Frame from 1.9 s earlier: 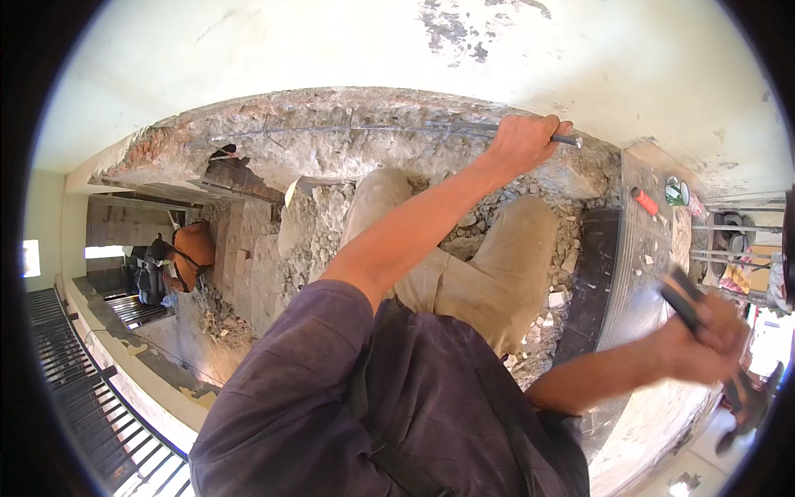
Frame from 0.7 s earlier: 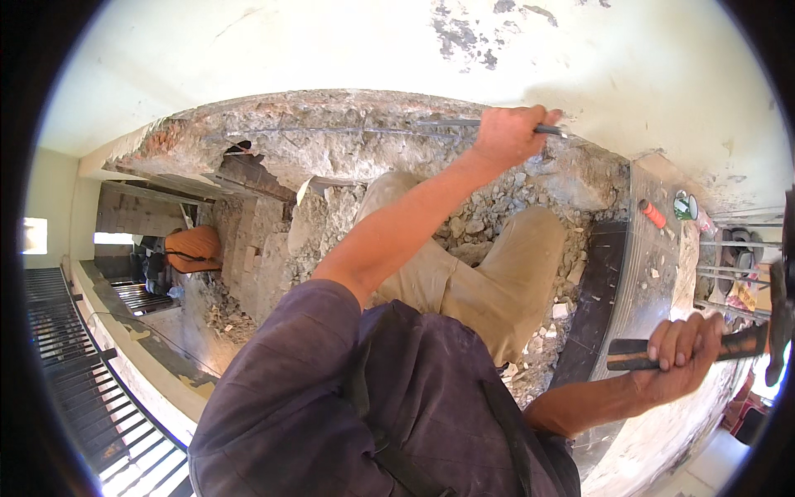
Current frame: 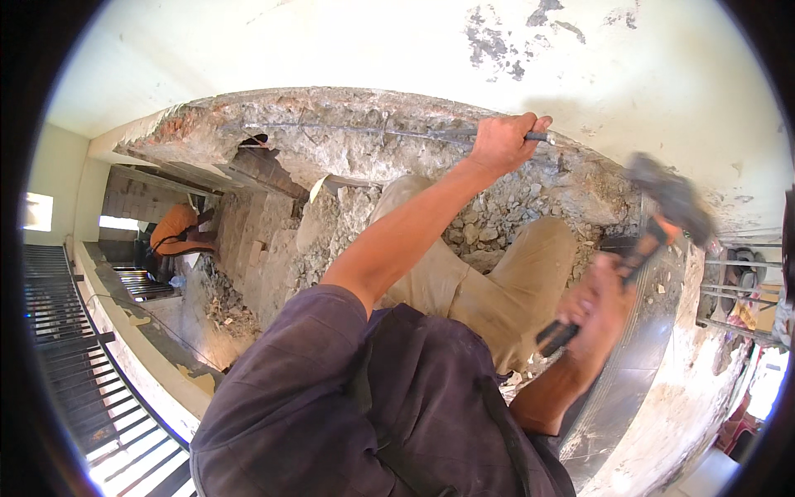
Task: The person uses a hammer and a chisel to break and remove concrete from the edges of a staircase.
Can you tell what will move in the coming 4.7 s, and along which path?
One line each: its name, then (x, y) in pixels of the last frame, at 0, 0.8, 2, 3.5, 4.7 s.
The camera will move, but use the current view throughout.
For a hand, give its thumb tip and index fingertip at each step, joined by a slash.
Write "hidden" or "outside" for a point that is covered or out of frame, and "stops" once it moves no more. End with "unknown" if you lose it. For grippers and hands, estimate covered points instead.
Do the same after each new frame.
hammer with black and orange handle: (631, 263) (745, 353) (736, 330) (667, 358) (558, 307)
long steel chisel: (487, 134) (491, 131) (495, 135) (537, 164) (537, 178)
left hand: (547, 123)/(524, 137) (552, 124)/(530, 139) (549, 132)/(531, 142) (578, 168)/(559, 171) (575, 194)/(549, 186)
right hand: (611, 256)/(605, 276) (749, 313)/(726, 337) (741, 297)/(713, 328) (643, 335)/(632, 352) (530, 306)/(533, 309)

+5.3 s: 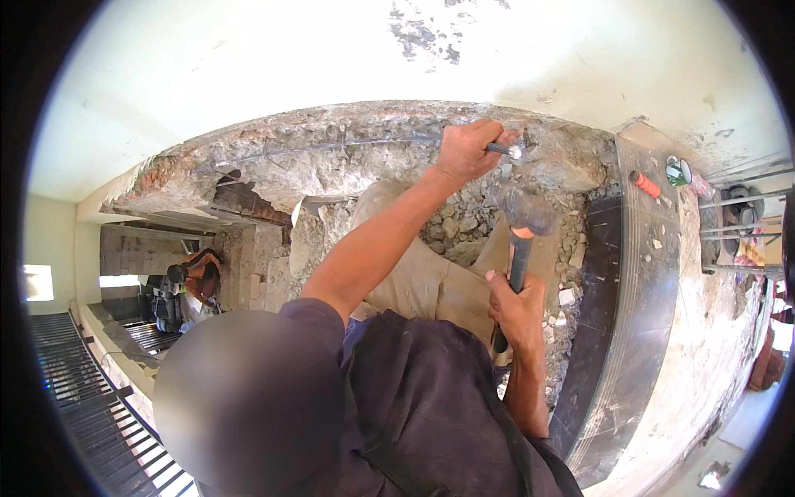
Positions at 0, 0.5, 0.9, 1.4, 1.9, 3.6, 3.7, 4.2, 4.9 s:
hammer with black and orange handle: (518, 266) (644, 328) (668, 381) (580, 296) (632, 335) (668, 340) (628, 292) (704, 387) (608, 245)
long steel chisel: (467, 143) (555, 162) (548, 161) (547, 164) (548, 167) (551, 154) (551, 153) (550, 148) (543, 128)
left hand: (509, 133)/(493, 142) (621, 187)/(594, 187) (600, 186)/(574, 181) (592, 199)/(575, 192) (594, 198)/(576, 188) (594, 175)/(589, 172) (595, 173)/(588, 170) (595, 170)/(590, 163) (590, 148)/(577, 144)
right hand: (495, 275)/(504, 281) (617, 315)/(618, 336) (652, 355)/(636, 372) (555, 296)/(555, 303) (612, 310)/(599, 326) (638, 297)/(632, 311) (596, 270)/(597, 285) (716, 345)/(695, 368) (583, 254)/(582, 269)

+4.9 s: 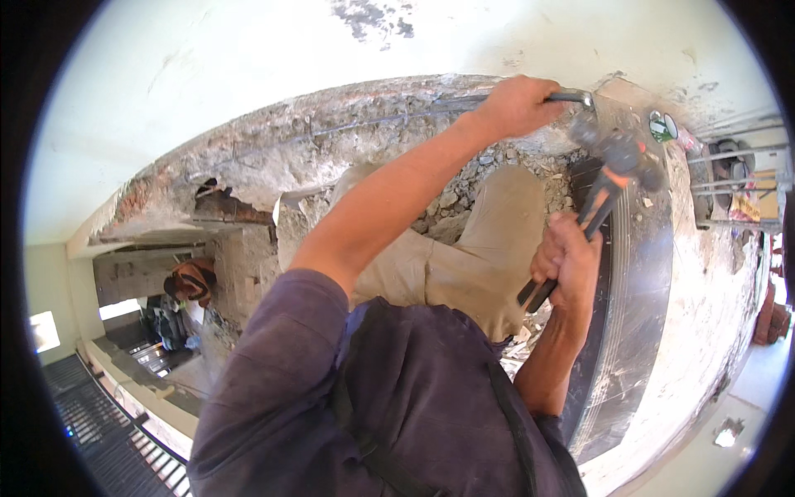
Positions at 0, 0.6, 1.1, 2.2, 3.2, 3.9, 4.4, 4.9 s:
hammer with black and orange handle: (591, 214) (597, 294) (633, 321) (685, 381) (617, 295) (573, 272) (678, 356) (677, 336)
long steel chisel: (512, 97) (517, 151) (520, 145) (520, 136) (522, 136) (517, 138) (529, 134) (529, 131)
left hand: (563, 112)/(550, 109) (569, 186)/(542, 181) (569, 184)/(547, 178) (568, 176)/(546, 169) (572, 174)/(555, 169) (569, 168)/(549, 161) (581, 167)/(579, 161) (590, 155)/(575, 151)
right hand: (566, 226)/(566, 241) (572, 292)/(577, 285) (631, 311)/(624, 303) (689, 363)/(674, 365) (605, 269)/(596, 274) (563, 260)/(559, 266) (697, 338)/(676, 357) (685, 315)/(668, 335)

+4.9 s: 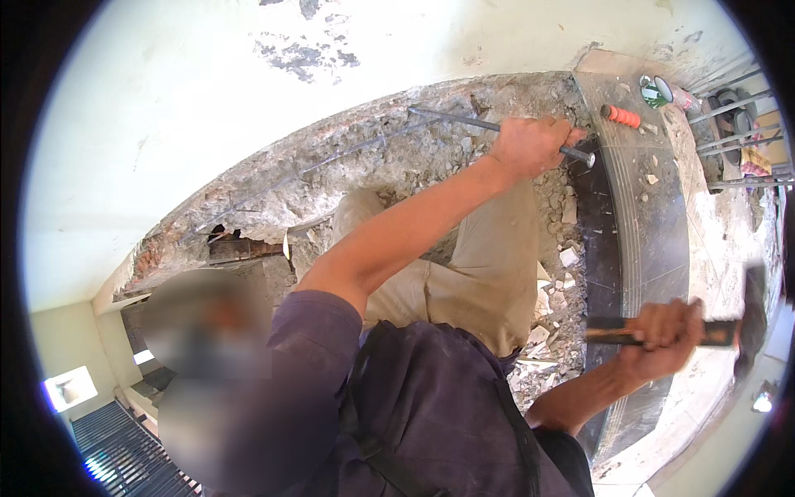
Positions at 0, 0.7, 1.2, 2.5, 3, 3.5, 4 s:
hammer with black and orange handle: (689, 332) (691, 352) (685, 335) (706, 349) (717, 351) (690, 325) (619, 266)
left hand: (573, 140)/(557, 138) (572, 157)/(554, 153) (560, 159)/(557, 151) (566, 151)/(560, 143) (552, 145)/(552, 136) stops
right hand: (698, 308)/(679, 332) (707, 332)/(686, 355) (688, 318)/(678, 338) (724, 330)/(707, 342) (728, 334)/(712, 357) (692, 310)/(681, 332) (609, 256)/(609, 267)

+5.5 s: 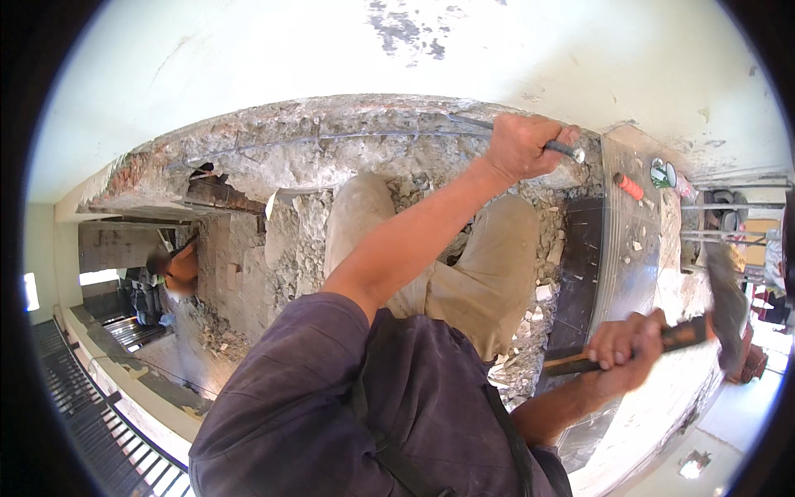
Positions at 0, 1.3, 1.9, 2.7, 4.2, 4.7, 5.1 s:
hammer with black and orange handle: (661, 342) (552, 276) (508, 271) (487, 278) (712, 394) (738, 412) (619, 275)
long steel chisel: (517, 134) (497, 120) (489, 121) (509, 138) (507, 128) (498, 117) (499, 120)
left hand: (572, 132)/(547, 146) (563, 122)/(541, 124) (561, 136)/(536, 132) (564, 164)/(562, 156) (563, 133)/(547, 138) (554, 113)/(539, 119) (555, 127)/(546, 124)
right hand: (652, 322)/(644, 332) (537, 252)/(541, 280) (490, 276)/(495, 286) (472, 280)/(479, 284) (745, 368)/(701, 375) unknown

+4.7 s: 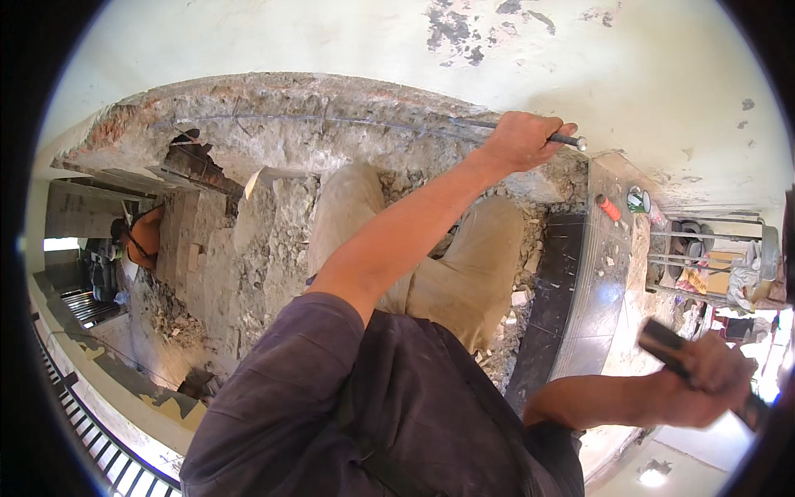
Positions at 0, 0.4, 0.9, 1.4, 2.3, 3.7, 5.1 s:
hammer with black and orange handle: (723, 383) (619, 274) (574, 263) (629, 276) (524, 335) (656, 360) (578, 256)
long steel chisel: (518, 129) (516, 132) (510, 128) (520, 130) (472, 103) (518, 151) (505, 139)
left hand: (569, 135)/(553, 137) (566, 147)/(557, 143) (558, 139)/(554, 132) (563, 142)/(561, 135) (507, 89)/(482, 122) (562, 160)/(544, 163) (560, 143)/(548, 146)
right hand: (744, 374)/(723, 373) (604, 256)/(601, 276) (556, 248)/(559, 261) (613, 248)/(608, 266) (515, 325)/(514, 339) (664, 363)/(662, 336) (592, 254)/(590, 267)

